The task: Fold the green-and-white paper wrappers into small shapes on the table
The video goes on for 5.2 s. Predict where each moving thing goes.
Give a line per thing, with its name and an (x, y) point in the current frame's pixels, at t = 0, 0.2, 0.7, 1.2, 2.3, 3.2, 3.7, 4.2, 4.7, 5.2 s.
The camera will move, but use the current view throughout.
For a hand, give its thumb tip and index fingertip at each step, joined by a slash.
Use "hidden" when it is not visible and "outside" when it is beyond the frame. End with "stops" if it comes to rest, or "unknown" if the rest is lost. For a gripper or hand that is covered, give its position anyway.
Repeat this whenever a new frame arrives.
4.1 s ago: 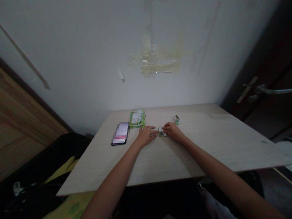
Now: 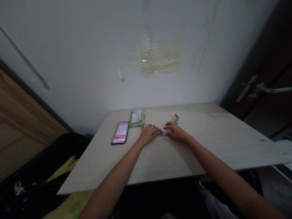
right hand: (166, 134)/(164, 129) (166, 133)/(163, 129) (165, 133)/(163, 129) (166, 133)/(165, 133) (164, 127)/(162, 127) (164, 128)/(163, 127) (165, 130)/(163, 128) (165, 132)/(163, 128) (166, 135)/(163, 129) (166, 132)/(165, 132)

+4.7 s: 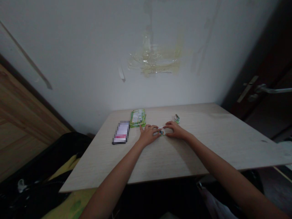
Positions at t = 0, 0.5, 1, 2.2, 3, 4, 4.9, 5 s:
right hand: (167, 135)/(163, 129) (167, 132)/(165, 132) (166, 131)/(166, 131) (164, 128)/(163, 127) (165, 132)/(163, 127) stops

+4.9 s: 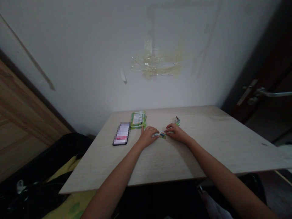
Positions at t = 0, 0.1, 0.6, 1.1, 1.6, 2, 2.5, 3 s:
left hand: (159, 136)/(159, 134) (159, 136)/(159, 134) (160, 137)/(159, 135) (158, 132)/(158, 134) (158, 131)/(158, 133) (154, 128)/(154, 130) (158, 134)/(159, 128) (159, 136)/(159, 133)

